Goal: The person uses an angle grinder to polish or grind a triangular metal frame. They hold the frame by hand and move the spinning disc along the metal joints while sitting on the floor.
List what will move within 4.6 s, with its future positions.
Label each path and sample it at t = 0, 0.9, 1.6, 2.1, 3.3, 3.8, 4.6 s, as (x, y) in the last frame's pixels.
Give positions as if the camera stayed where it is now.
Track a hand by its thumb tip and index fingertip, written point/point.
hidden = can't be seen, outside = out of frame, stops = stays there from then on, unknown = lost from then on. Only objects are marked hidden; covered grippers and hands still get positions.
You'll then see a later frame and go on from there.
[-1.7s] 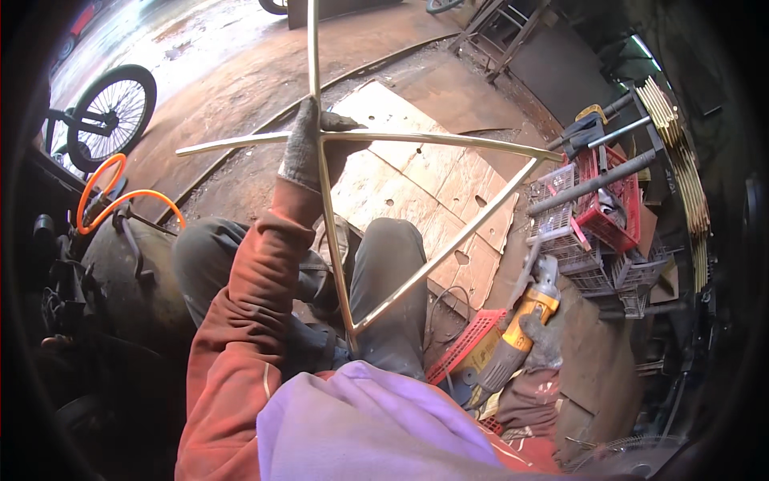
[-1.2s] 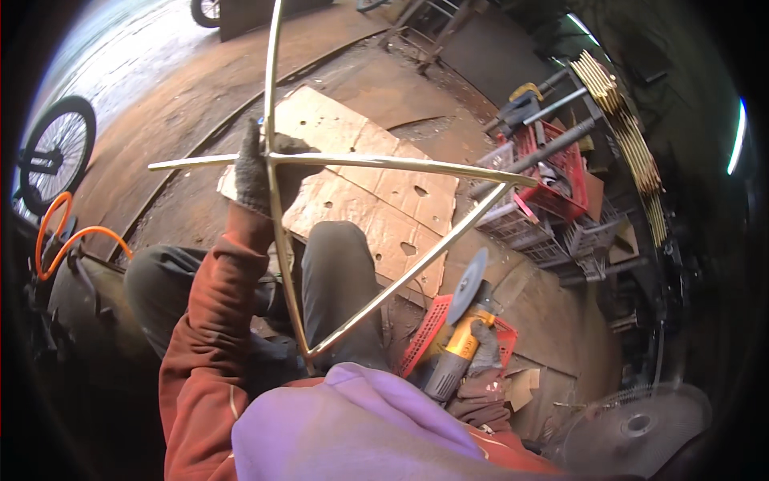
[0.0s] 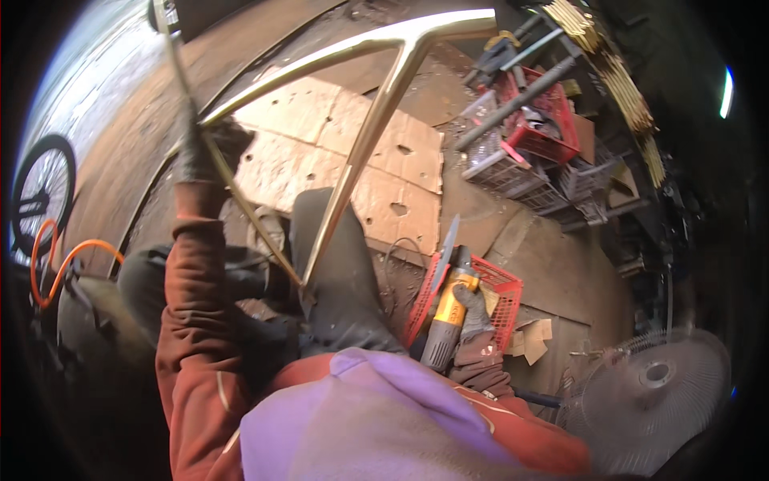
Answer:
gold triangular metal tube frame: (202, 126) (236, 149) (226, 121) (234, 133) (266, 212) (243, 199) (237, 137)
yellow angle grinder: (454, 301) (458, 297) (457, 301) (454, 300) (444, 293) (447, 282) (427, 258)
left hand: (198, 101)/(216, 122) (207, 110)/(213, 114) (227, 105)/(241, 100) (227, 93)/(249, 87) (270, 100)/(287, 85) (265, 105)/(280, 91) (246, 104)/(259, 95)
right hand: (456, 287)/(453, 276) (465, 286)/(458, 272) (453, 300)/(456, 284) (457, 296)/(454, 281) (455, 285)/(451, 259) (447, 272)/(445, 240) (425, 288)/(430, 235)

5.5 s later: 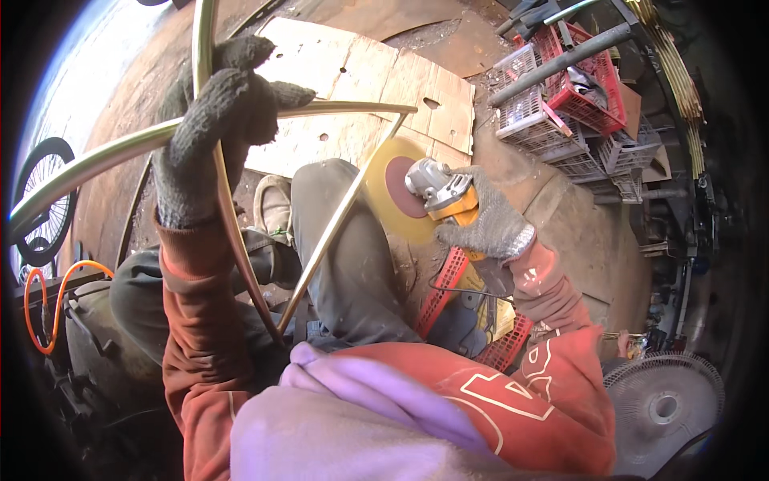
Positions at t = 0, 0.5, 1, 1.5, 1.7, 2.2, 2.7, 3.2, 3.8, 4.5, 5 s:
gold triangular metal tube frame: (211, 126) (233, 124) (264, 149) (270, 153) (267, 154) (265, 155) (270, 161) (268, 177) (268, 219) (207, 127) (192, 126)
yellow angle grinder: (447, 198) (439, 200) (446, 176) (447, 168) (447, 167) (450, 168) (447, 168) (446, 168) (442, 184) stops
left hand: (233, 84)/(273, 60) (279, 109)/(306, 80) (334, 134)/(351, 96) (340, 143)/(357, 102) (340, 144)/(357, 102) (348, 150)/(365, 107) (361, 149)/(380, 105) (359, 162)/(378, 114) (347, 211)/(368, 160) (239, 102)/(268, 68) (195, 88)/(220, 65)
right hand: (440, 235)/(452, 179) (434, 243)/(439, 183) (439, 214)/(449, 160) (438, 206)/(453, 154) (438, 204)/(455, 153) (440, 204)/(457, 152) (437, 206)/(450, 155) (436, 213)/(448, 155) (429, 226)/(443, 168) (435, 224)/(449, 173) (433, 214)/(449, 167)

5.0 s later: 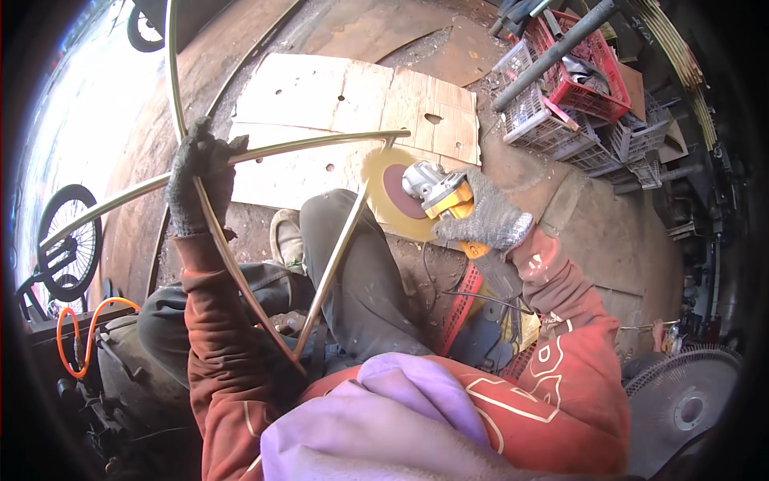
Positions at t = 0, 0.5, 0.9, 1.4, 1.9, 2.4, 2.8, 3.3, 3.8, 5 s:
gold triangular metal tube frame: (195, 176) (199, 172) (208, 165) (236, 158) (250, 162) (307, 165) (327, 173) (341, 179) (381, 177) (417, 131)
yellow angle grinder: (445, 196) (442, 215) (476, 237) (503, 305) (493, 300) (532, 256) (573, 224) (567, 226) (547, 171) (565, 285)
left hand: (191, 141)/(212, 115) (195, 139)/(217, 115) (212, 135)/(236, 131) (216, 123)/(251, 120) (221, 127)/(277, 121) (257, 120)/(333, 123) (255, 141)/(337, 130) (347, 243)/(365, 226) (365, 257)/(371, 240) (372, 171)/(365, 162)
right hand: (437, 232)/(450, 182) (434, 246)/(445, 196) (468, 249)/(478, 222) (510, 299)/(500, 280) (493, 301)/(487, 286) (543, 227)/(555, 207) (578, 201)/(594, 186) (568, 205)/(588, 187) (545, 161)/(567, 139) (560, 288)/(572, 245)

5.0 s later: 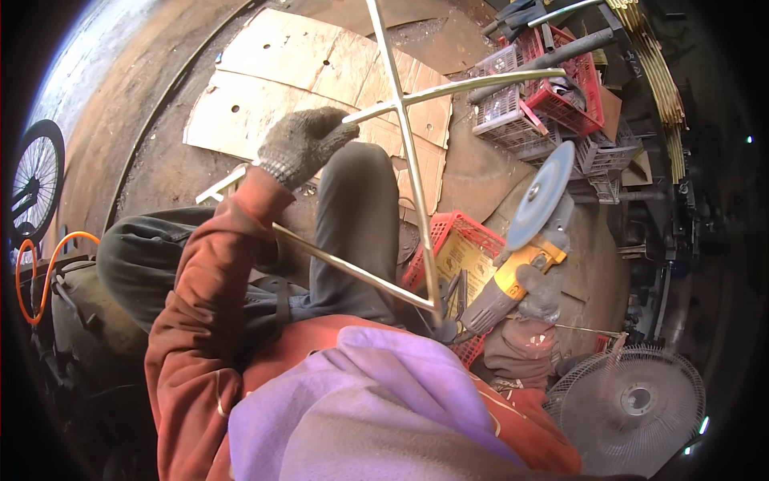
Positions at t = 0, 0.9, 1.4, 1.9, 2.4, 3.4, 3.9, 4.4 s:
gold triangular metal tube frame: (399, 102) (360, 119) (344, 118) (353, 141) (355, 121) (339, 81) (349, 79) (351, 82)
yellow angle grinder: (521, 265) (457, 260) (439, 283) (461, 274) (469, 271) (444, 226) (442, 171) (436, 141)
left hand: (349, 132)/(342, 124) (322, 137)/(310, 133) (307, 139)/(299, 134) (312, 129)/(301, 129) (317, 107)/(302, 113) (306, 108)/(288, 104) (311, 104)/(291, 106) (314, 106)/(294, 104)
right hand: (518, 265)/(531, 230) (457, 260)/(461, 225) (430, 283)/(447, 253) (451, 269)/(463, 236) (474, 305)/(472, 247) (450, 267)/(441, 201) (448, 219)/(439, 143) (443, 190)/(436, 110)

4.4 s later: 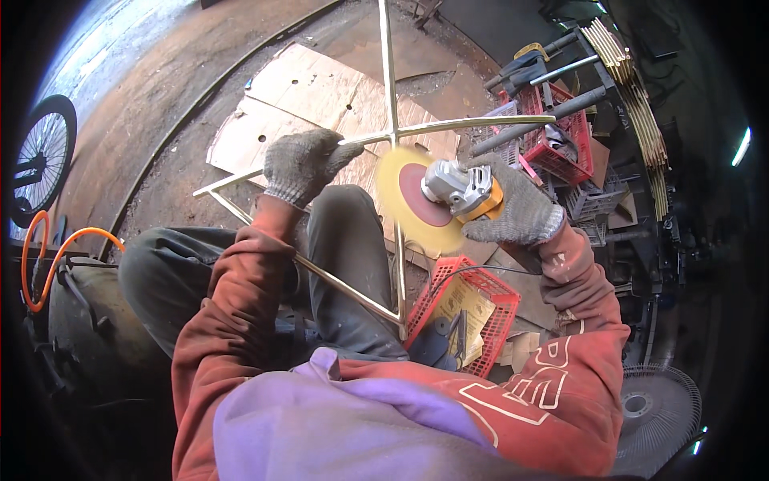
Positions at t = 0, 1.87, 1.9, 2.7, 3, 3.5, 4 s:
gold triangular metal tube frame: (394, 133) (394, 135) (394, 135) (396, 151) (406, 155) stops
yellow angle grinder: (465, 194) (452, 196) (452, 195) (518, 201) (514, 184) (502, 172) (508, 164)
left hand: (361, 151)/(338, 145) (360, 153)/(334, 152) (359, 153)/(334, 152) (353, 123)/(330, 136) (360, 124)/(331, 139) stops
right hand: (469, 235)/(466, 168) (448, 235)/(456, 172) (447, 234)/(457, 171) (539, 251)/(520, 165) (534, 232)/(508, 150) (525, 217)/(503, 145) (532, 205)/(507, 137)

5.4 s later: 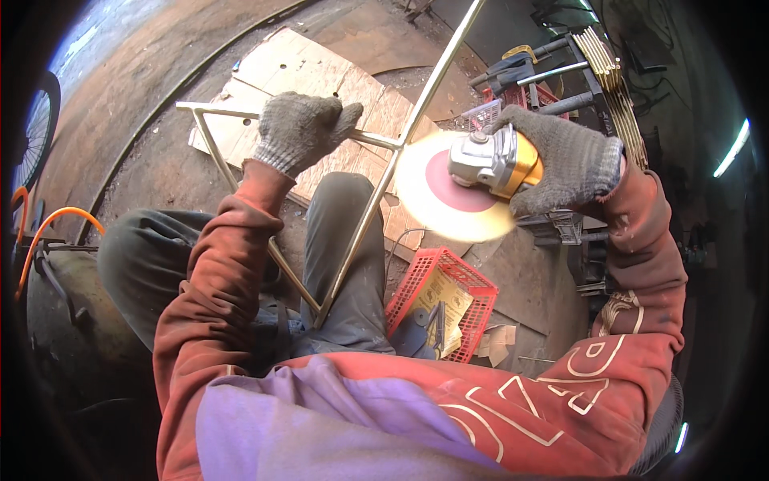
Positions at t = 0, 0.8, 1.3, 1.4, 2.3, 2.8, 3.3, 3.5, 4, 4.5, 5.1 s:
gold triangular metal tube frame: (399, 144) (342, 133) (333, 130) (332, 131) (324, 130) (389, 137) (433, 168) (449, 178) (430, 199) (432, 206) (429, 208)
yellow angle grinder: (495, 164) (475, 287) (461, 246) (462, 243) (516, 259) (487, 296) (481, 275) (485, 273) (489, 301) (493, 309) (493, 308)
left hand: (361, 112)/(328, 124) (310, 110)/(291, 125) (302, 106)/(285, 120) (303, 106)/(285, 121) (294, 108)/(274, 124) (378, 145)/(343, 137) (451, 176)/(436, 165) (463, 187)/(448, 169) (435, 205)/(432, 186) (431, 210)/(434, 193) (429, 209)/(431, 194)
right hand: (517, 205)/(499, 140) (451, 309)/(486, 272) (437, 274)/(488, 230) (439, 269)/(488, 226) (493, 263)/(527, 248) (488, 281)/(508, 274) (479, 262)/(496, 261) (485, 258)/(498, 259) (490, 286)/(507, 294) (495, 292)/(514, 299) (492, 292)/(512, 299)

